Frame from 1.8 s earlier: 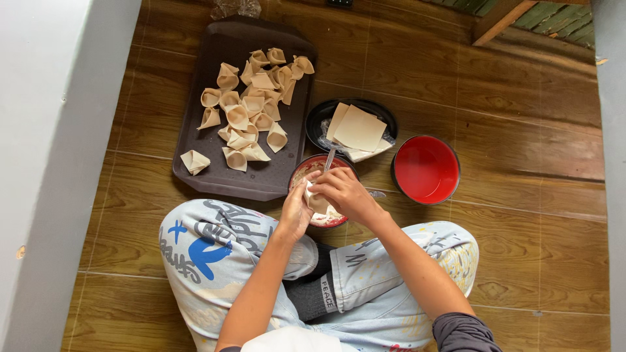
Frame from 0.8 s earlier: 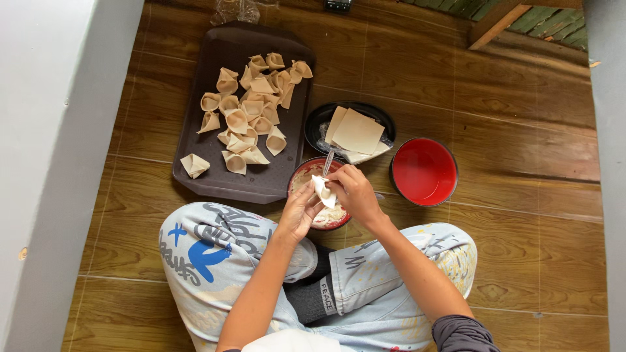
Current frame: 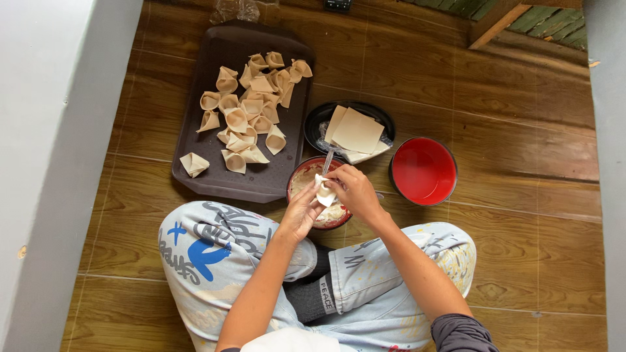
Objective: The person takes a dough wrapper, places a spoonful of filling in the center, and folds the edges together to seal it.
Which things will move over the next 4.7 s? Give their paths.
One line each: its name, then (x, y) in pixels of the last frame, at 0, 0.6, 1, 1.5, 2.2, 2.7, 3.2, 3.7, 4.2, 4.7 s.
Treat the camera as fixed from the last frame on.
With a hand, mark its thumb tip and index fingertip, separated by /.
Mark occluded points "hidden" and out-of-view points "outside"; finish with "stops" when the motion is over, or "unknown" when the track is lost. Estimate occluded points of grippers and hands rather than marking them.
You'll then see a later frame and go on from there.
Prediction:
folded dumpling: (324, 192) (218, 128) (201, 143) (207, 145) stops
square dough wrapper: (357, 131) (357, 131) (357, 131) (357, 131) (357, 125) (354, 124) (350, 126) (363, 119) (349, 108) (301, 176)
left hand: (313, 185)/(321, 179) (214, 119)/(208, 116) (205, 135)/(189, 141) (250, 125)/(226, 110) (284, 134)/(269, 121) (284, 134)/(272, 121) (284, 134)/(272, 122) (301, 142)/(301, 137) (292, 132)/(315, 140) (278, 160)/(303, 146)
right hand: (327, 183)/(326, 175) (352, 158)/(353, 152) (344, 150)/(351, 144) (348, 142)/(347, 143) (356, 140)/(349, 139) (350, 145)/(353, 126) (344, 148)/(357, 112) (377, 113)/(374, 100) (350, 126)/(339, 118) (399, 174)/(406, 168)

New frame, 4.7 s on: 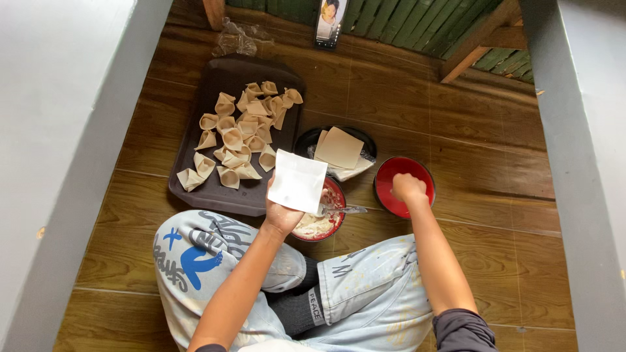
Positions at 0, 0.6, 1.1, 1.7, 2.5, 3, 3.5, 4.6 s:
square dough wrapper: (297, 182) (322, 191) (321, 186) (304, 181) (308, 177) (309, 178) (321, 177) (303, 177)
left hand: (274, 173)/(298, 160) (302, 172)/(324, 163) (297, 179)/(321, 172) (280, 167)/(299, 157) (287, 165)/(310, 152) (276, 164)/(310, 151) (309, 181)/(318, 166) (276, 164)/(302, 149)
right hand: (391, 191)/(397, 185) (357, 185)/(352, 170) (304, 227)/(302, 192) (301, 235)/(298, 197) (399, 164)/(403, 161) (402, 151)/(405, 148) (303, 195)/(311, 167) (304, 206)/(310, 170)

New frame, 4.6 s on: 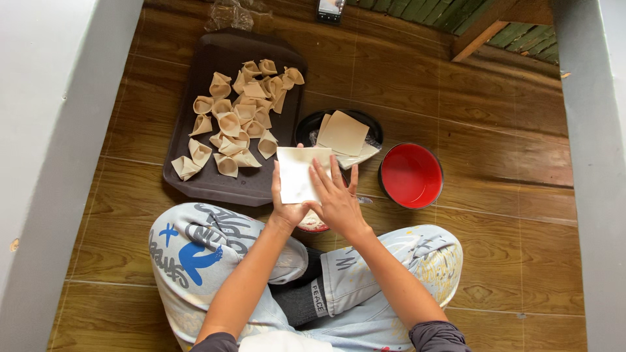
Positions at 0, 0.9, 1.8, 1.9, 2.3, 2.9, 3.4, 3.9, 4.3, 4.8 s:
square dough wrapper: (303, 175) (317, 180) (308, 180) (305, 178) (316, 179) (304, 173) (288, 166) (306, 173) (278, 152) (279, 157)
metal spoon: (362, 199) (362, 199) (362, 199) (362, 199) (362, 199) (362, 199) (362, 199) (362, 199) (339, 193) (334, 189)
left hand: (276, 161)/(302, 145) (293, 169)/(319, 167) (291, 171)/(312, 164) (292, 169)/(308, 158) (292, 169)/(315, 150) (283, 162)/(305, 147) (258, 159)/(280, 141) (283, 160)/(305, 149) (250, 149)/(267, 133) (251, 152)/(272, 138)
right hand: (304, 204)/(311, 168) (301, 215)/(304, 176) (316, 212)/(308, 191) (341, 178)/(336, 165) (395, 179)/(400, 183) (328, 179)/(326, 160) (317, 197)/(313, 184) (303, 209)/(298, 187) (353, 182)/(357, 166) (338, 187)/(345, 174)

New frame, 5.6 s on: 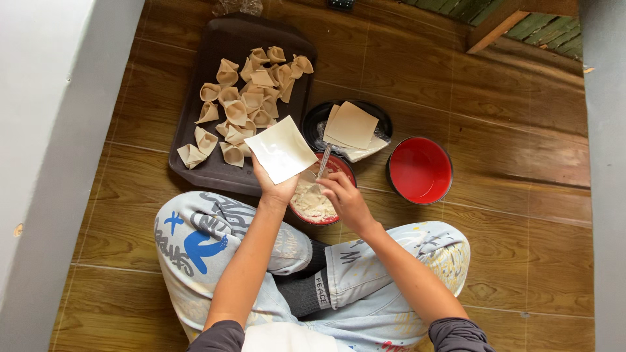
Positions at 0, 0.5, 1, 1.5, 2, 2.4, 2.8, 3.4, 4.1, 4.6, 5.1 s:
metal spoon: (319, 182) (322, 180) (320, 182) (329, 182) (333, 182) (342, 180) (347, 179) (331, 183) (337, 176) (332, 184) (338, 183)
right hand: (323, 189)/(320, 179) (322, 185)/(321, 175) (329, 179)/(322, 179) (342, 169)/(331, 173) (347, 166)/(338, 174) (358, 160)/(351, 168) (369, 155)/(361, 161) (344, 166)/(337, 176) (354, 161)/(346, 167) (348, 165)/(339, 175) (357, 161)/(349, 171)

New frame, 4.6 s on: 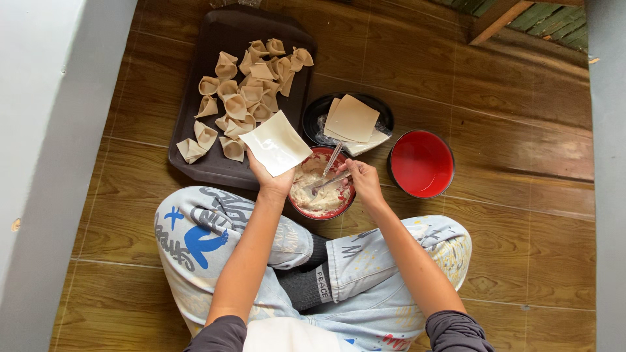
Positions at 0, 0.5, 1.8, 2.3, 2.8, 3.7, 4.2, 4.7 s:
square dough wrapper: (276, 143) (273, 143) (310, 155) (309, 156) (306, 154) (308, 157) (291, 152) (292, 153)
metal spoon: (332, 180) (338, 178) (336, 161) (337, 161) (333, 163) (336, 161) (363, 168) (337, 185)
left hand: (247, 140)/(265, 125) (244, 139)/(263, 123) (284, 138)/(311, 133) (286, 139)/(310, 131) (287, 139)/(307, 130) (290, 140)/(310, 131) (268, 141)/(287, 132) (269, 142)/(287, 133)
right hand: (348, 160)/(339, 171) (357, 156)/(349, 167) (359, 182)/(356, 178) (363, 184)/(360, 180) (350, 191)/(351, 186) (364, 171)/(357, 170) (404, 149)/(390, 153) (344, 173)/(341, 174)

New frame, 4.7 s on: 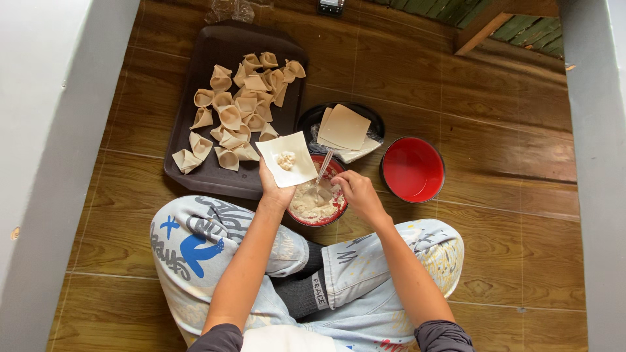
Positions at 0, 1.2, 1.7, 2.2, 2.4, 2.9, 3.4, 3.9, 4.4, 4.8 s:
square dough wrapper: (287, 159) (285, 160) (306, 169) (296, 162) (296, 161) (282, 176) (303, 188) (321, 205) (325, 211) (326, 213)
metal spoon: (332, 190) (354, 170) (339, 164) (326, 165) (339, 164) (346, 182) (333, 198) hidden hidden hidden
left hand: (264, 149)/(282, 140) (262, 147)/(281, 140) (279, 151)/(303, 149) (270, 148)/(293, 141) (273, 150)/(295, 142) (265, 167)/(280, 158) (279, 172)/(303, 169) (303, 191)/(323, 181) (310, 195)/(330, 196) (315, 197)/(330, 197)
right hand: (338, 178)/(335, 178) (390, 150)/(377, 158) (373, 162)/(361, 166) (347, 190)/(346, 189) (379, 160)/(365, 165) (387, 169)/(375, 174) (336, 206)/(342, 184) (343, 225)/(341, 219) (341, 200)/(346, 195) (341, 199)/(346, 195)

